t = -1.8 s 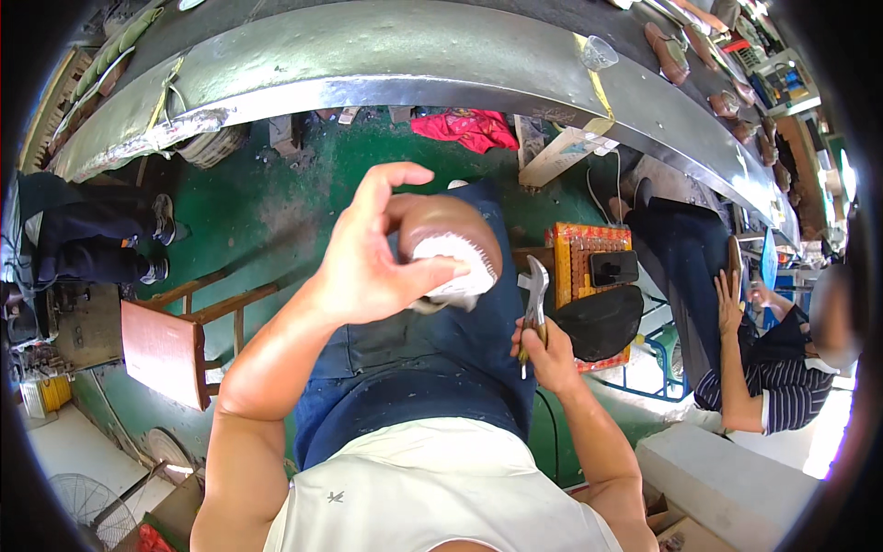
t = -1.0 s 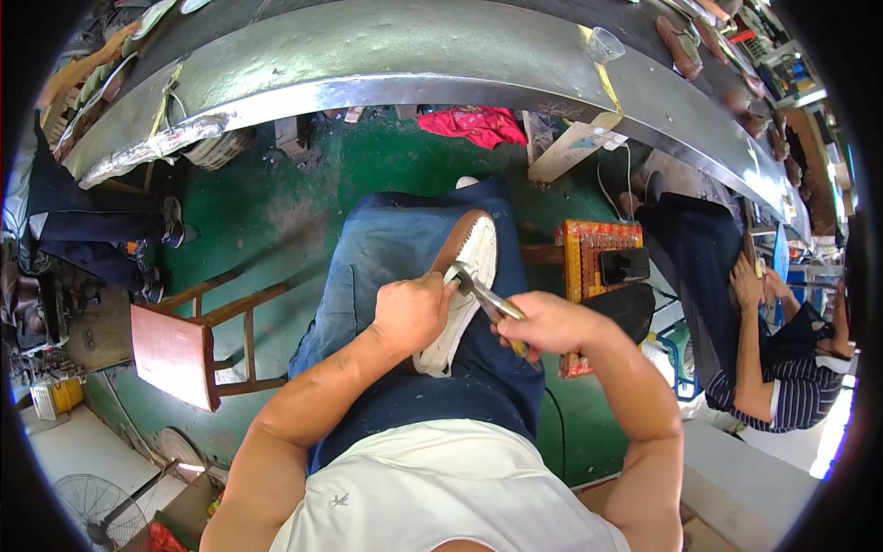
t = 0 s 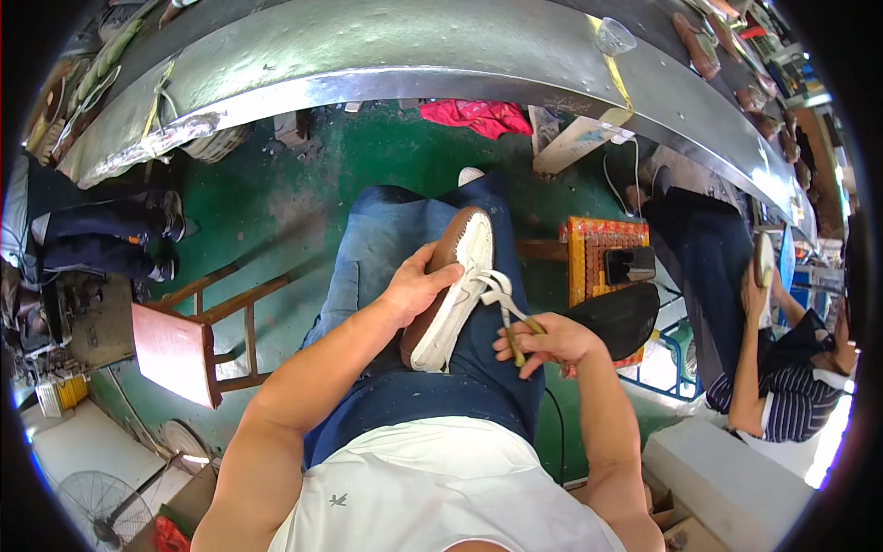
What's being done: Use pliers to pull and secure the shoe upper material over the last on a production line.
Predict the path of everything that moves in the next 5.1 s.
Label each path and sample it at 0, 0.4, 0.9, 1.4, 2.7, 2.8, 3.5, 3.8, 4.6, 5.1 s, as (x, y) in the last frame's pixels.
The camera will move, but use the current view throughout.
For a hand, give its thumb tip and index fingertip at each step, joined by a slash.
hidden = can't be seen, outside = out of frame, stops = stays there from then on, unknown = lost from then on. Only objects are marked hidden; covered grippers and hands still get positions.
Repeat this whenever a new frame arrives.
metal lasting pliers: (509, 312) (493, 256) (480, 328) (476, 334) (485, 314) (507, 313) (489, 324) stops
brown leather shoe on a last: (450, 290) (450, 293) (449, 293) (449, 297) (450, 295) (441, 297) (416, 293) (417, 337) (526, 104) outside
left hand: (463, 267)/(453, 245) (467, 271)/(448, 250) (467, 271)/(457, 252) (468, 271)/(456, 252) (442, 331)/(418, 272) (436, 321)/(428, 272) (371, 254)/(443, 259) (396, 256)/(448, 260) (465, 169)/(461, 118) (398, 86)/(399, 62)
right hand: (514, 334)/(500, 333) (499, 283)/(513, 294) (498, 351)/(506, 343) (495, 362)/(501, 341) (490, 346)/(495, 350) (505, 341)/(503, 352) (477, 367)/(481, 330) (444, 370)/(466, 312) (521, 290)/(542, 201) outside

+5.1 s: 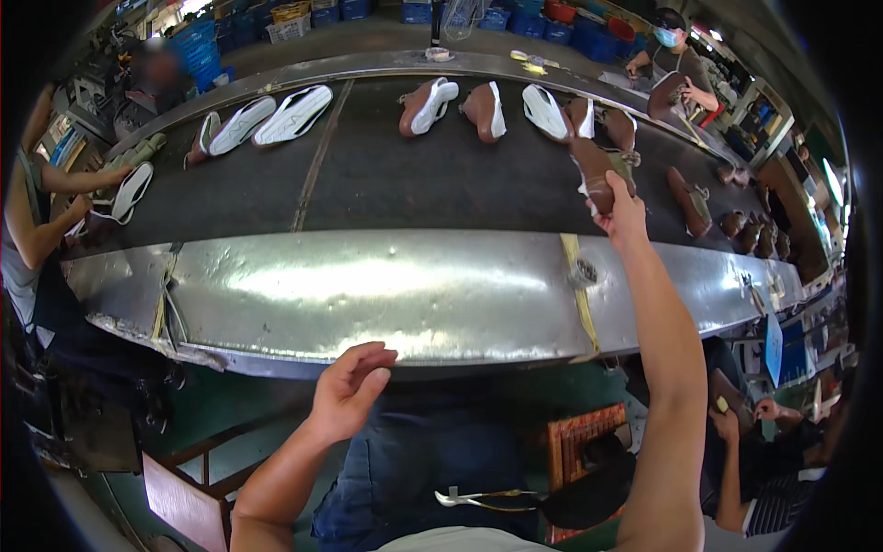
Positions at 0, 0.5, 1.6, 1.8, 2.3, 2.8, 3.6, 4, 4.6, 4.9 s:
metal lasting pliers: (484, 500) (484, 500) (484, 500) (484, 500) (474, 505) (508, 470) (461, 465) (459, 438) (447, 448) (462, 445)
brown leather shoe on a last: (603, 177) (608, 182) (620, 189) (621, 198) (640, 239) stops
brown leather shoe on a last: (484, 110) (484, 110) (408, 192) (318, 274) (322, 288) (349, 447) (379, 536) (381, 516) (381, 507) (383, 500)
brown leather shoe on a last: (428, 106) (428, 106) (377, 161) (277, 239) (252, 290) stops
left hand: (384, 375)/(383, 345) (469, 152)/(465, 166) (378, 185)/(350, 191) (273, 317)/(253, 311) (355, 265)/(333, 232) (349, 421)/(342, 357) (371, 506)/(370, 471) (368, 479)/(370, 450) (367, 469)/(371, 444) (365, 455)/(365, 435)
right hand: (608, 176)/(598, 186) (594, 214)/(626, 209) (601, 208)/(627, 206) (612, 223)/(635, 218) (476, 539)/(487, 515) (511, 540)/(503, 517) outside/(417, 546) (422, 515)/(427, 518) (423, 513)/(428, 503) (422, 513)/(427, 509)

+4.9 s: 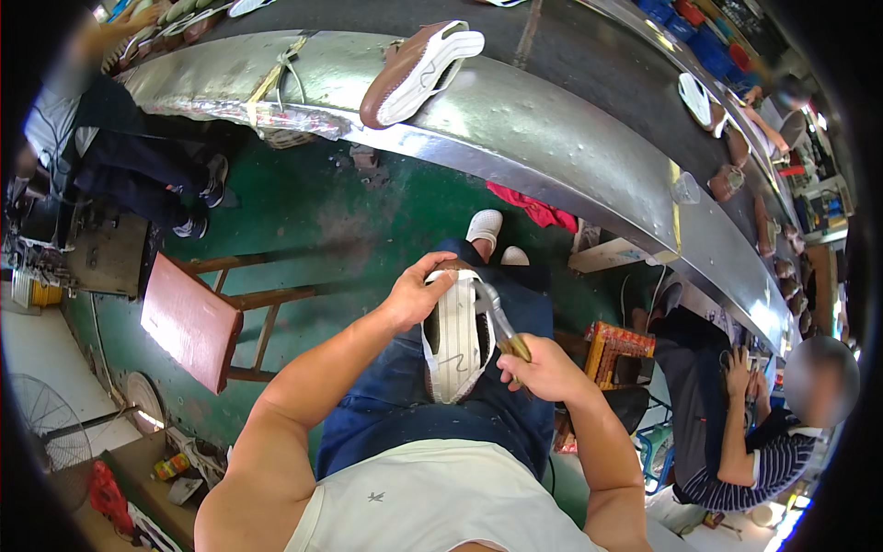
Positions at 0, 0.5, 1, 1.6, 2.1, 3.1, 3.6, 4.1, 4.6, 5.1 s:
metal lasting pliers: (502, 327) (484, 293) (508, 331) (551, 371) (505, 376) (480, 382) (516, 352) (530, 362) (543, 321) (519, 343)
brown leather shoe on a last: (457, 333) (460, 333) (465, 332) (504, 358) (502, 359) (496, 344) (504, 347) (513, 351) (506, 349) (505, 351)
left hand: (455, 277)/(456, 260) (456, 288)/(460, 259) (439, 342)/(437, 315) (486, 380)/(494, 333) (472, 390)/(478, 340) (463, 329)/(469, 324) (484, 352)/(484, 327) (497, 363)/(514, 337) (501, 365)/(519, 338) (480, 369)/(469, 330)
right hand: (503, 352)/(503, 353) (492, 308)/(500, 312) (491, 353)/(492, 356) (541, 404)/(542, 397) (537, 409)/(541, 381) (500, 408)/(508, 390) (534, 383)/(540, 357) (545, 386)/(549, 380) (551, 359)/(551, 358) (537, 372)/(534, 379)

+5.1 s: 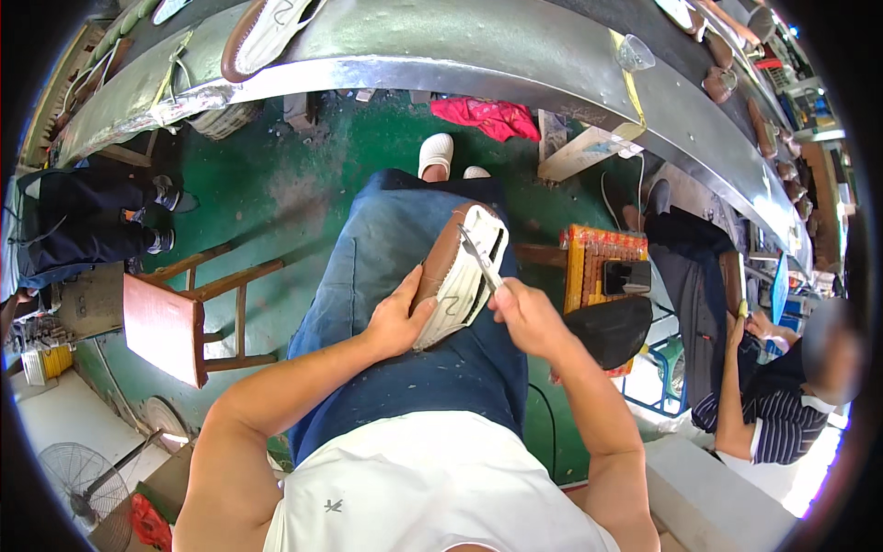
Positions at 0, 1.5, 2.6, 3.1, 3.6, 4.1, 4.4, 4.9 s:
metal lasting pliers: (486, 266) (484, 298) (481, 294) (474, 292) (515, 277) (490, 251) (482, 278) (466, 322)
left hand: (432, 301)/(415, 260) (439, 278)/(441, 269) (452, 260)/(442, 230) (447, 268)/(451, 231) (455, 271)/(472, 249) (450, 269)/(434, 235) (454, 272)/(443, 243) (465, 274)/(464, 250)
right hand: (495, 293)/(498, 302) (496, 333)/(494, 304) (470, 321)/(465, 321) (465, 311)/(456, 314) (510, 293)/(502, 311) (492, 274)/(498, 289) (492, 296)/(503, 304) (488, 347)/(489, 316)

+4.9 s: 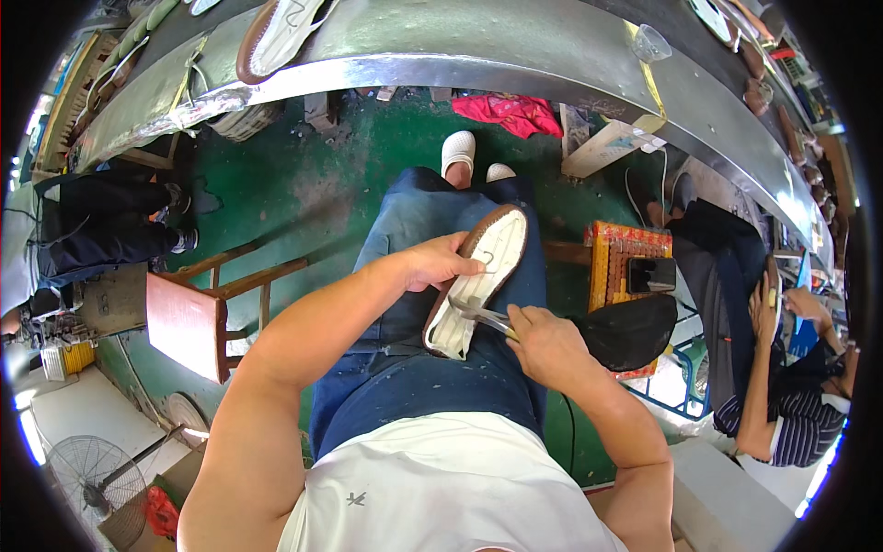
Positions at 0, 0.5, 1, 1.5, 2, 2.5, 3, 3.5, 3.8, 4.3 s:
metal lasting pliers: (488, 319) (481, 311) (486, 342) (498, 357) (511, 278) (514, 305) (506, 328) stops
brown leather shoe on a last: (476, 282) (471, 278) (485, 284) (493, 284) (486, 278) (481, 152) (463, 120) (472, 100) (470, 84) (507, 66)
left hand: (488, 271)/(488, 246) (479, 264)/(481, 247) (479, 296)/(474, 247) (468, 327)/(457, 264) (469, 308)/(456, 256) (415, 113)/(488, 132) (419, 105)/(492, 129) (417, 67)/(507, 89) (412, 46)/(507, 65) (446, 19)/(467, 12)
right hand: (510, 345)/(513, 313) (499, 334)/(504, 318) (514, 363)/(519, 353) (520, 380)/(525, 383) (527, 302)/(527, 314) (518, 344)/(529, 339) (514, 352)/(527, 331) (514, 328)/(522, 305) (518, 299)/(526, 277) (485, 181)/(555, 49)

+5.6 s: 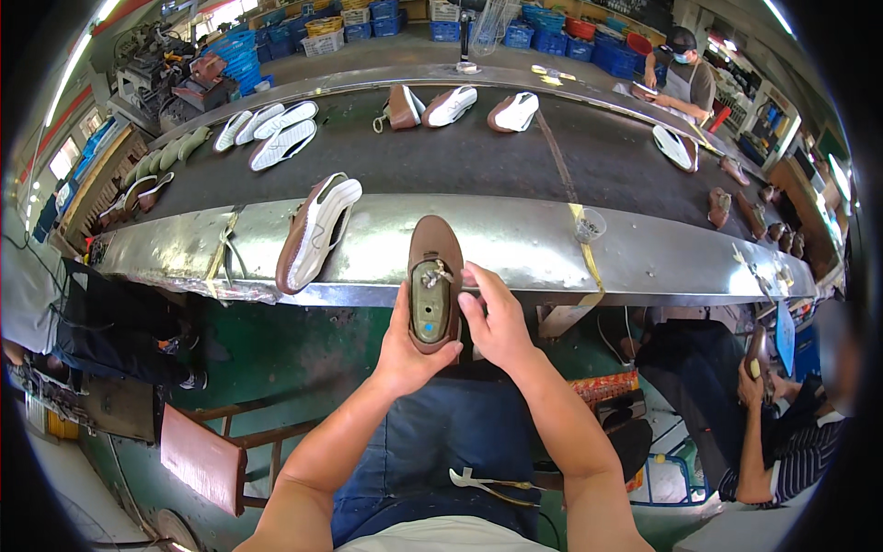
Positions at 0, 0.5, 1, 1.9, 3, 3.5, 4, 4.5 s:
metal lasting pliers: (493, 484) (493, 484) (493, 484) (486, 478) (494, 461) (478, 435) (472, 413) (464, 422)
brown leather shoe on a last: (433, 284) (443, 247) (461, 141) (473, 165) stops
brown leather shoe on a last: (317, 232) (317, 232) (317, 232) (401, 374) (405, 454) (404, 452) (409, 448) (412, 443)
left hand: (458, 346)/(404, 283) (460, 311)/(414, 261) (468, 170)/(432, 146) (355, 413)/(341, 372) (405, 430)/(403, 388) (400, 424)/(399, 389) (398, 409)/(401, 384) (402, 406)/(403, 382)
right hand: (464, 299)/(463, 274) (473, 298)/(491, 272) (519, 281)/(534, 257) (497, 497)/(510, 474) (471, 504)/(468, 488) (446, 479)/(438, 470) (443, 449)/(450, 445) (438, 451)/(454, 444)

